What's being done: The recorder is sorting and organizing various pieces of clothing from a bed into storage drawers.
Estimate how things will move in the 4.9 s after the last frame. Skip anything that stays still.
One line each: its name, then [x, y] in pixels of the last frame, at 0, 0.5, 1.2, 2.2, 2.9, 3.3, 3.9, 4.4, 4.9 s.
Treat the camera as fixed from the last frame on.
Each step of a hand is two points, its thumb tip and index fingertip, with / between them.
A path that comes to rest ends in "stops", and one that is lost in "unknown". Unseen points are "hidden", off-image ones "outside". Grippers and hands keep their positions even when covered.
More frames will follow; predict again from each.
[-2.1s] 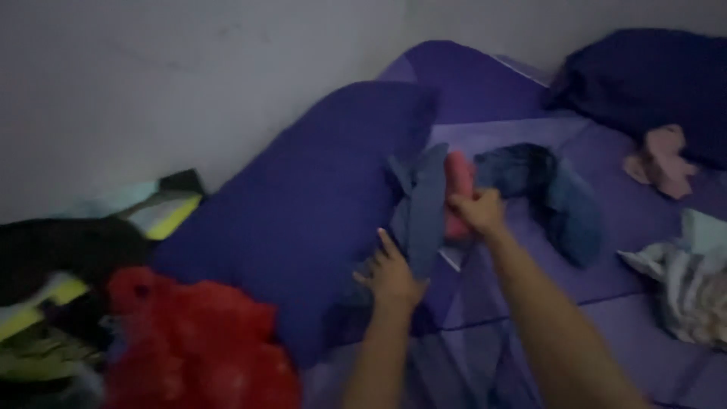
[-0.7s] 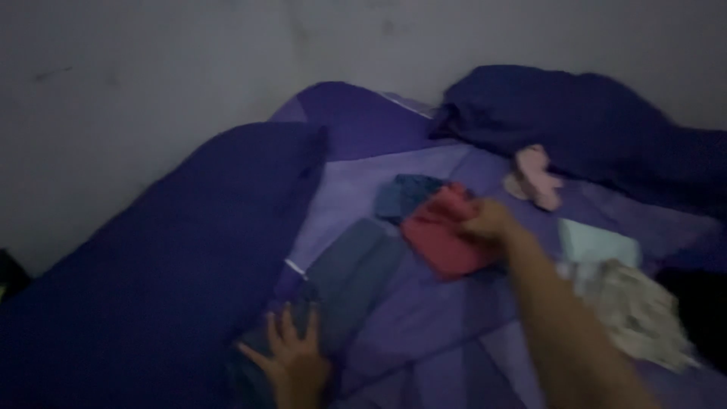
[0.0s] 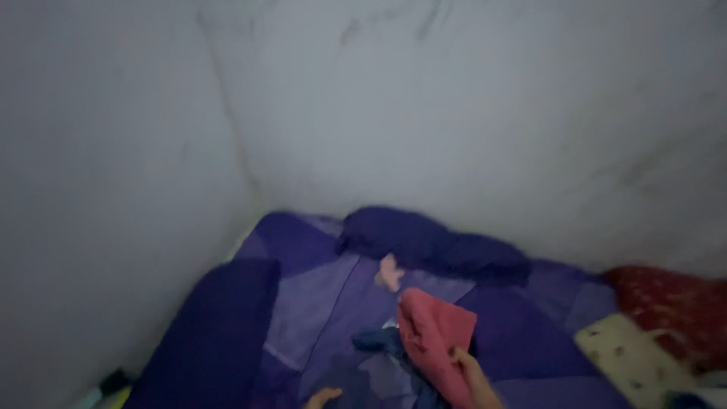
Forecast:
coral red folded garment: [435, 339] [664, 386] hidden hidden hidden hidden hidden hidden hidden
blue shirt with lettering: [392, 350] [487, 351] outside hidden hidden hidden hidden hidden hidden
plain slate blue garment: [344, 384] outside hidden hidden hidden hidden hidden hidden hidden
left hand: outside/[336, 404] outside unknown
right hand: [453, 352]/[444, 349] outside unknown

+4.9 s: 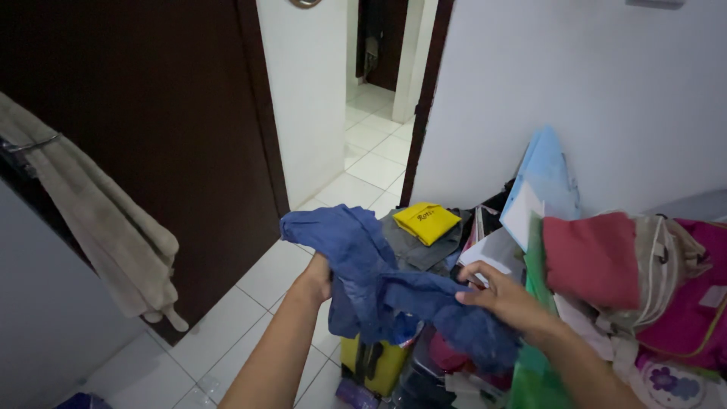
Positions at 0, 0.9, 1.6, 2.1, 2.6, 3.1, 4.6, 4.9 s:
blue shirt with lettering: [375, 278] [360, 272] [343, 266] [350, 278] [353, 279] [356, 260] [586, 246] [578, 248]
plain slate blue garment: [354, 318] hidden [372, 320] [363, 326] [362, 327] [287, 298] [431, 269] [458, 278]
left hand: [339, 227]/[367, 243] [335, 235]/[370, 244] [323, 243]/[346, 240] [286, 266]/[310, 256] [300, 271]/[319, 256] [340, 279]/[329, 262] [451, 244]/[442, 235] [466, 248]/[463, 237]
right hand: [459, 297]/[462, 285] [425, 271]/[437, 281] [405, 276]/[390, 273] [429, 272]/[419, 257] [421, 258]/[410, 241] [336, 310]/[356, 270] [662, 293]/[652, 295] [612, 281]/[618, 283]

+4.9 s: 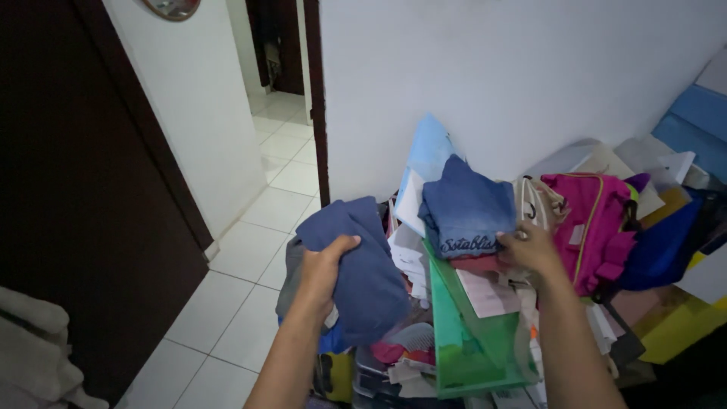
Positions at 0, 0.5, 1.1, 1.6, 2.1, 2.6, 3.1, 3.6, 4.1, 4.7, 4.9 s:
blue shirt with lettering: [468, 212] [458, 209] [489, 190] [468, 213] stops
plain slate blue garment: [356, 270] [354, 284] [363, 282] [365, 278] [375, 271] [344, 302] [327, 323] [279, 316] [272, 304] [246, 329] [237, 391]
left hand: [355, 240]/[354, 229] [351, 252]/[347, 240] [362, 253]/[365, 245] [368, 250]/[365, 240] [368, 255]/[364, 235] [332, 273]/[349, 272] [311, 304]/[314, 287] [264, 334]/[282, 300] [238, 358]/[241, 286] [199, 361]/[242, 343] [198, 363]/[235, 349]
right hand: [499, 235]/[505, 235] [484, 201]/[478, 207] [505, 182]/[507, 182] [488, 196]/[509, 194] [480, 179]/[487, 181] [349, 295]/[342, 275] [330, 303]/[320, 274] [334, 245]/[292, 291] [289, 271]/[270, 276] [255, 347]/[249, 331] outside

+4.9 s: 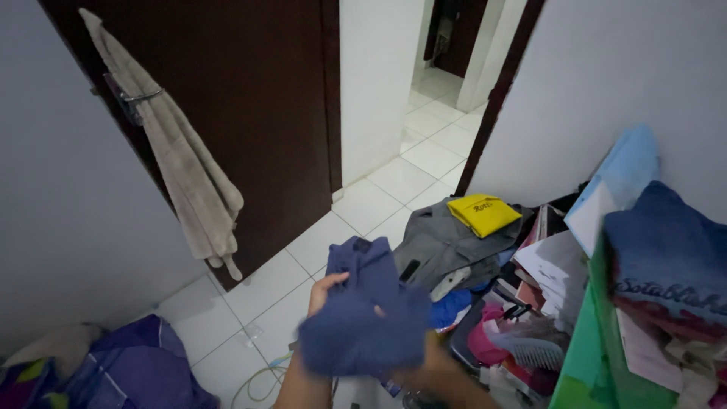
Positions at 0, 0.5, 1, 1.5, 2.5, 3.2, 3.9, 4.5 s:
plain slate blue garment: [363, 312] [337, 316] [338, 280] [355, 275] [404, 293] [523, 279] [710, 256] [677, 266]
left hand: [344, 275]/[371, 279] [327, 260]/[349, 256] [325, 253]/[350, 243] [327, 252]/[370, 227] [399, 251]/[402, 249] [478, 256]/[499, 235] [643, 229]/[660, 202] [654, 281]/[657, 295]
right hand: [372, 362]/[365, 332] [344, 373]/[333, 365] [347, 307]/[348, 297] [372, 305]/[370, 301] [423, 379]/[410, 342] [529, 263]/[510, 240] [718, 219]/[689, 204] [678, 250]/[686, 211]

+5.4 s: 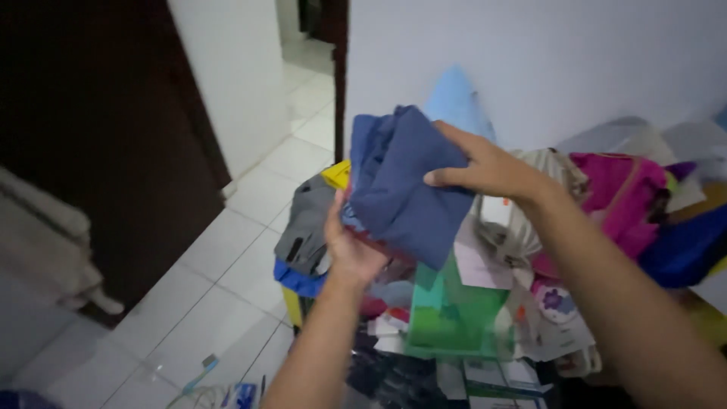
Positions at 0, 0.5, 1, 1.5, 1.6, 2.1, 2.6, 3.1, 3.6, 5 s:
coral red folded garment: [369, 239] [112, 340] [120, 355] hidden hidden hidden hidden hidden hidden outside
blue shirt with lettering: [363, 159] [118, 278] [148, 279] [240, 276] [247, 276] [271, 290] [275, 295] [274, 320] hidden outside
plain slate blue garment: [418, 187] [213, 286] [212, 323] [270, 323] [275, 324] [292, 336] [288, 348] [281, 378] [334, 396] outside
dark plastic drawer: [381, 369] [381, 369] [381, 369] [376, 370] [375, 370] [370, 370] [372, 393] [341, 388] stops
bunch of folded jeans and brown clothes: hidden hidden hidden hidden hidden hidden [318, 359] [318, 359] hidden [338, 384]
left hand: [327, 193]/[378, 174] [157, 295]/[206, 274] [136, 299]/[193, 304] [247, 314]/[260, 309] [257, 315]/[269, 313] [275, 329]/[287, 325] [271, 339]/[283, 332] [262, 364]/[277, 364] [322, 380]/[330, 384] [325, 365]/[340, 387]
right hand: [431, 182]/[416, 133] [205, 272]/[218, 188] [218, 330]/[218, 309] [280, 324]/[287, 313] [332, 318]/[313, 323] [389, 352]/[387, 346] outside/[368, 408] outside [377, 392]/[363, 388] outside

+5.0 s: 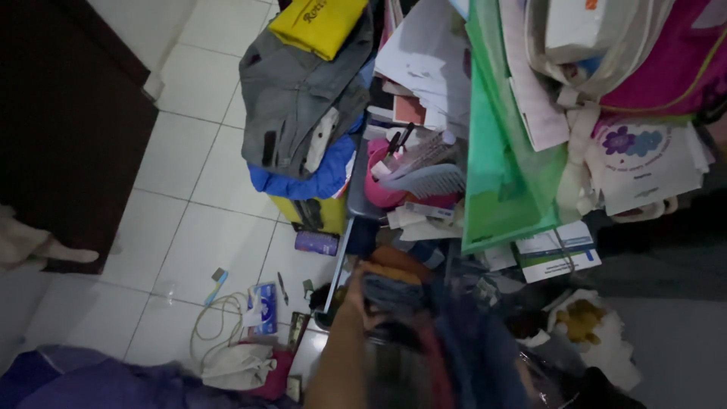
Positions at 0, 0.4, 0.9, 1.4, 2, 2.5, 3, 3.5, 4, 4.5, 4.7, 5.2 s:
coral red folded garment: [432, 361] [425, 366] [416, 373] [406, 355] [396, 351] [396, 348] [391, 348] [417, 353] [414, 351] [409, 336] [403, 331] [391, 327]
blue shirt with lettering: [457, 347] [439, 348] [416, 351] [405, 337] [398, 334] [397, 332] [388, 333] [418, 335] [404, 333] [392, 316] [398, 314] [389, 312]
plain slate blue garment: [488, 358] [417, 335] [414, 316] [404, 312] [404, 315] [406, 314] [391, 311] [409, 313] [385, 311] [391, 299] [396, 298] hidden
bunch of folded jeans and brown clothes: [393, 284] [408, 264] [418, 260] [405, 261] [405, 262] [405, 261] [411, 269] [410, 262] [406, 264] [403, 260] [406, 264] [408, 269]
left hand: [363, 263]/[383, 276] [386, 236]/[414, 244] [393, 234]/[404, 233] [389, 257]/[398, 253] [412, 281]/[410, 281] [424, 283]/[413, 275] [399, 261]/[399, 257] [396, 279]/[407, 264] [382, 267]/[393, 257] [390, 274]/[397, 253] [405, 272]/[407, 262] [400, 287]/[399, 283]
right hand: [477, 394]/[496, 392] [424, 326]/[427, 323] [424, 301]/[413, 301] [421, 290]/[411, 294] [405, 356]/[411, 306] [406, 351]/[410, 307] [401, 350]/[398, 299] [408, 320]/[404, 279] [383, 311]/[383, 300] [403, 311]/[405, 289] [406, 336]/[403, 289] [396, 327]/[399, 299]

